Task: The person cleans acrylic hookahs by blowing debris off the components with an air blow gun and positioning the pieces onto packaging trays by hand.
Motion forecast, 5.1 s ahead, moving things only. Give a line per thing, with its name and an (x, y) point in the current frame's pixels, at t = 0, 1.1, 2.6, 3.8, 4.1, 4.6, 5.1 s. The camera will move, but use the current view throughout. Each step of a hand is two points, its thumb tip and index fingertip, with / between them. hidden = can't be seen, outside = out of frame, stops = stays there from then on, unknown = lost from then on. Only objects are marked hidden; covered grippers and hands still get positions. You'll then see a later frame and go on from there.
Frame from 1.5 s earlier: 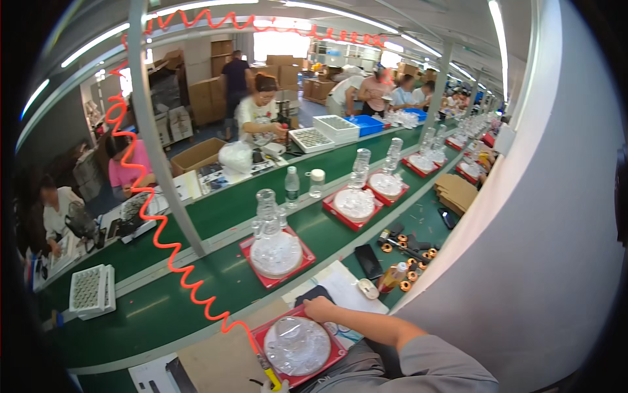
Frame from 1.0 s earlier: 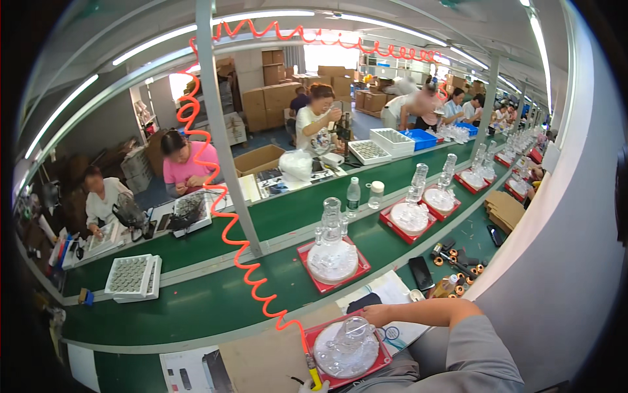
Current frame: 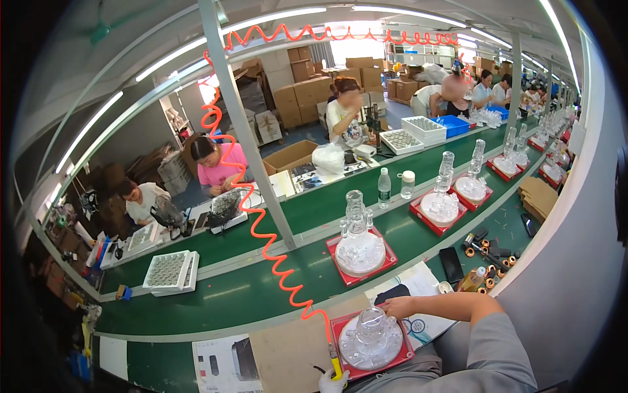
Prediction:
clear acrylic hookah on red tray: (370, 339) (373, 334) (377, 330) stops
right hand: (394, 319)/(391, 319) (396, 316)/(397, 315) (398, 309)/(401, 313) (394, 313)/(395, 315) (395, 315)/(397, 318) (416, 314)/(419, 318) (437, 344)/(434, 341)

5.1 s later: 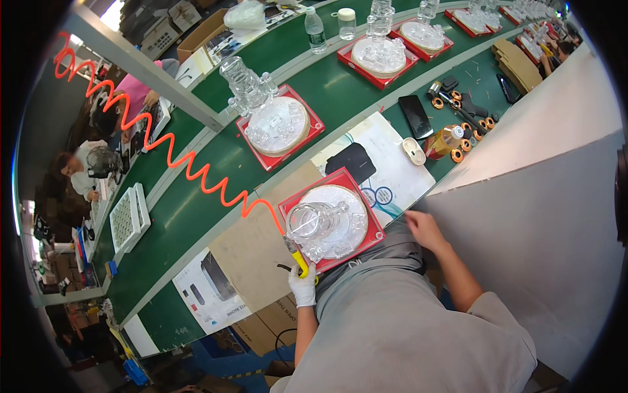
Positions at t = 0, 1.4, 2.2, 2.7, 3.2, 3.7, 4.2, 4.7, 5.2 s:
yellow air blow gun with orange coiled hose: (298, 258) (298, 258) (258, 277) (399, 271) (386, 193) (383, 207) (384, 207) (373, 210) (364, 238)
clear acrylic hookah on red tray: (327, 221) (325, 224) (326, 236) (326, 236) (326, 236) (316, 222) (321, 213) (319, 217) (323, 213)
left hand: (313, 264)/(308, 266) (313, 262)/(305, 262) (276, 281)/(274, 279) (397, 283)/(394, 271) (337, 202)/(335, 186) (346, 208)/(322, 187) (337, 206)/(309, 178) (279, 246)/(267, 237) (300, 247)/(293, 241)
right hand: (407, 219)/(403, 214) (352, 183)/(355, 183) (413, 237)/(415, 255) (416, 280)/(394, 220) (374, 198)/(378, 183) (349, 193)/(352, 173) (348, 188)/(358, 166) (354, 181)/(355, 163) (358, 209)/(358, 196)

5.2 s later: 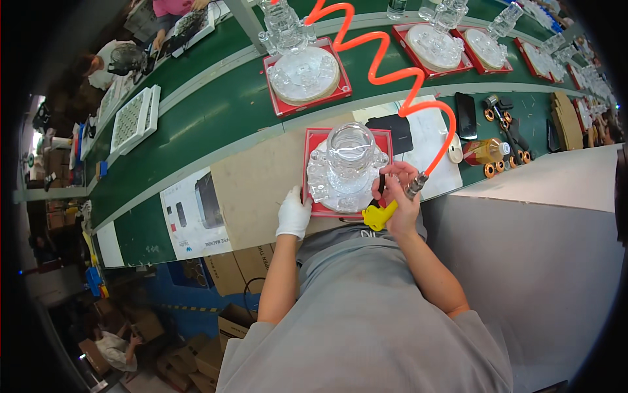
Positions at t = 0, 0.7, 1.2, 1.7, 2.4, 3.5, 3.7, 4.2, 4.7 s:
yellow air blow gun with orange coiled hose: (387, 210) (410, 182) (374, 131) (343, 128) (415, 156) (449, 248) (425, 259) (373, 264) (299, 245)
clear acrylic hookah on red tray: (346, 170) (334, 183) (341, 185) (344, 184) (216, 207) (180, 210) stops
clear acrylic hookah on red tray: (301, 66) (301, 66) (301, 66) (301, 66) (301, 66) (310, 97) (328, 148) (331, 162) (331, 162)
left hand: (308, 197)/(302, 189) (302, 216)/(294, 212) (306, 219)/(299, 218) (306, 210)/(300, 212) (202, 229)/(194, 224) (297, 35)/(282, 21) (327, 99)/(323, 90) (354, 220)/(355, 207) (253, 238)/(273, 242)
right hand: (392, 178)/(396, 166) (413, 152)/(415, 138) (371, 96)/(368, 91) (342, 91)/(335, 85) (430, 124)/(429, 115) (432, 237)/(435, 226) (405, 256)/(403, 243) (356, 277)/(356, 256) (389, 190)/(398, 192)

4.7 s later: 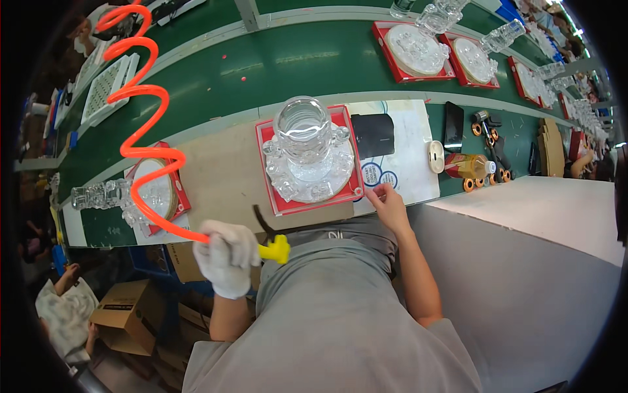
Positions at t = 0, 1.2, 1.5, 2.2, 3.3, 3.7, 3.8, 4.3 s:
yellow air blow gun with orange coiled hose: (265, 251) (228, 244) (237, 254) (238, 239) (247, 243) (250, 244) stops
left hand: (213, 240)/(236, 244) (193, 208)/(208, 210) (225, 191)/(235, 197) (226, 180)/(234, 188) unknown
right hand: (363, 192)/(373, 195) (373, 188)/(375, 193) (360, 191)/(370, 193) (366, 185)/(369, 189) (371, 184)/(364, 190) (366, 197)/(362, 202) (370, 197)/(368, 199) (388, 199)/(389, 193)

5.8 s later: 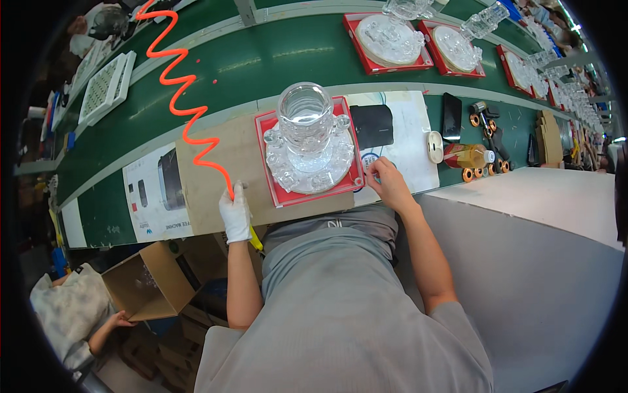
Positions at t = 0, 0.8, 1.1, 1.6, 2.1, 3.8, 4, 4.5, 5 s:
right hand: (368, 177)/(372, 174) (353, 182)/(363, 168) (358, 169)/(364, 168) (354, 184)/(357, 179) (360, 178)/(363, 174) (363, 182)/(364, 181) (364, 182)/(365, 180) (367, 185)/(369, 183) (357, 180)/(362, 177)

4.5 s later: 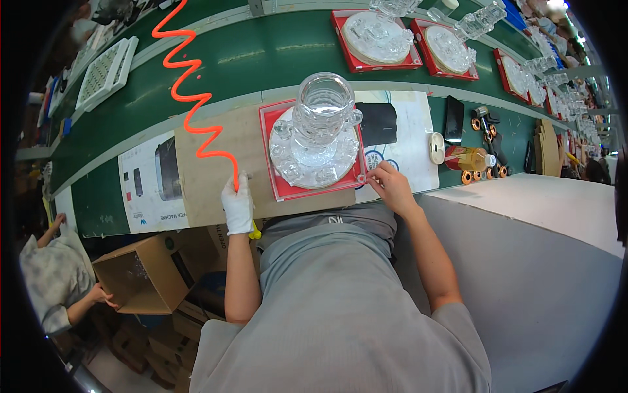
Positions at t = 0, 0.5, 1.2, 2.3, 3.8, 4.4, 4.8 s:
left hand: (243, 172)/(250, 178) (243, 173)/(250, 178) (237, 175)/(246, 181) (217, 177)/(230, 181) unknown
right hand: (369, 183)/(371, 180) (359, 177)/(364, 174) (360, 180)/(362, 177) (351, 127)/(355, 132) (377, 143)/(373, 146) (404, 223)/(403, 225) (392, 245)/(393, 242)

